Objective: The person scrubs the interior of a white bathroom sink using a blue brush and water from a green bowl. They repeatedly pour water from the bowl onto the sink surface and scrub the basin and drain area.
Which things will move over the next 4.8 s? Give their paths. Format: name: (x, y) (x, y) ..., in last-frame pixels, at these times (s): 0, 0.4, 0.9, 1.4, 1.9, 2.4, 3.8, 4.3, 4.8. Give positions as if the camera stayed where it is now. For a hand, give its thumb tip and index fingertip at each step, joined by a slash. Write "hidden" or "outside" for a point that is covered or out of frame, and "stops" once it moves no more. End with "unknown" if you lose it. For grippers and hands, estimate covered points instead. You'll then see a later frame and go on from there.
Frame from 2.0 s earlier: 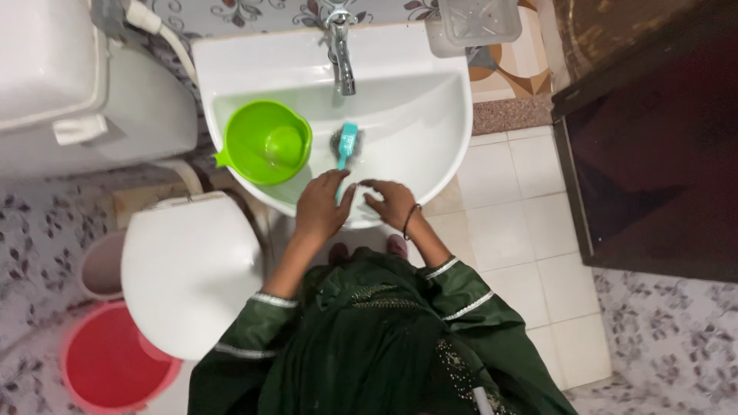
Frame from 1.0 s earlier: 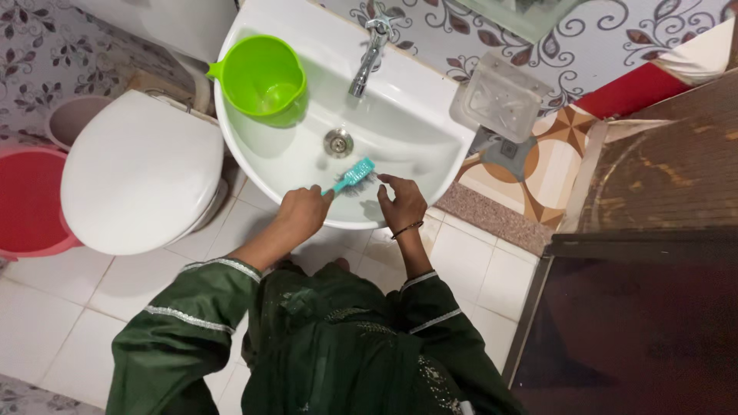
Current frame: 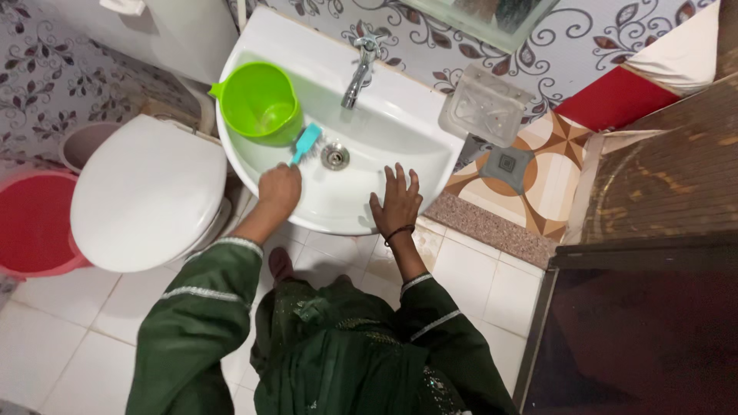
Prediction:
turquoise scrub brush: (300, 152) (332, 189) (298, 154) (351, 193) (294, 145) (340, 171) (323, 201) (315, 190) (329, 176)
left hand: (303, 180)/(297, 186) (310, 197)/(303, 201) (299, 183)/(295, 186) (317, 207)/(317, 202) (291, 187)/(289, 183) (322, 193)/(323, 189) (303, 223)/(303, 221) (296, 203)/(296, 204) (318, 189)/(317, 192)

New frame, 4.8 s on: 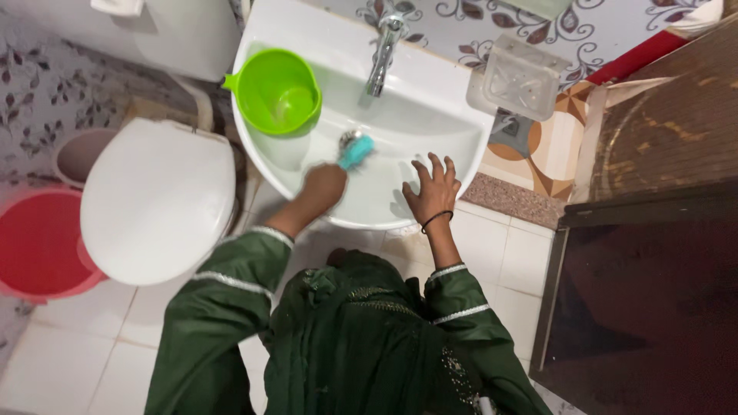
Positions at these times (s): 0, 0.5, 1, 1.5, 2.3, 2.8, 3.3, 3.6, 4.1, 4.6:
turquoise scrub brush: (347, 160) (345, 155) (358, 188) (341, 187) (339, 174) (345, 163) (353, 163) (366, 157) (368, 162) (336, 165)
left hand: (338, 176)/(336, 179) (342, 182)/(339, 185) (329, 207)/(329, 206) (316, 202)/(314, 204) (322, 196)/(322, 198) (334, 183)/(329, 183) (356, 198)/(362, 184) (326, 174)/(324, 166) (321, 165)/(318, 153) (321, 162)/(320, 152)
right hand: (406, 187)/(415, 163) (402, 181)/(429, 151) (410, 166)/(431, 143) (414, 169)/(429, 149) (415, 170)/(423, 153) (411, 173)/(415, 157) (363, 201)/(371, 187) (387, 197)/(384, 179) (385, 196)/(382, 180) (365, 207)/(365, 189)

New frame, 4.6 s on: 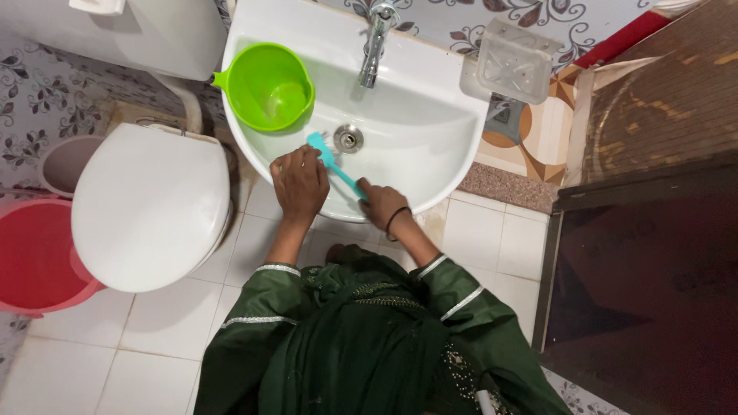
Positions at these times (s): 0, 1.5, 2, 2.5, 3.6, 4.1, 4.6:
turquoise scrub brush: (332, 165) (350, 161) (379, 146) (356, 161) (336, 168) (316, 168) (338, 172)
left hand: (319, 162)/(318, 152) (311, 163)/(312, 148) (310, 161)/(308, 144) (294, 155)/(297, 149) stops
right hand: (363, 205)/(362, 187) (370, 190)/(366, 173) (391, 184)/(390, 169) (370, 193)/(369, 176) (362, 202)/(358, 188) (342, 206)/(335, 185) (369, 205)/(361, 189)

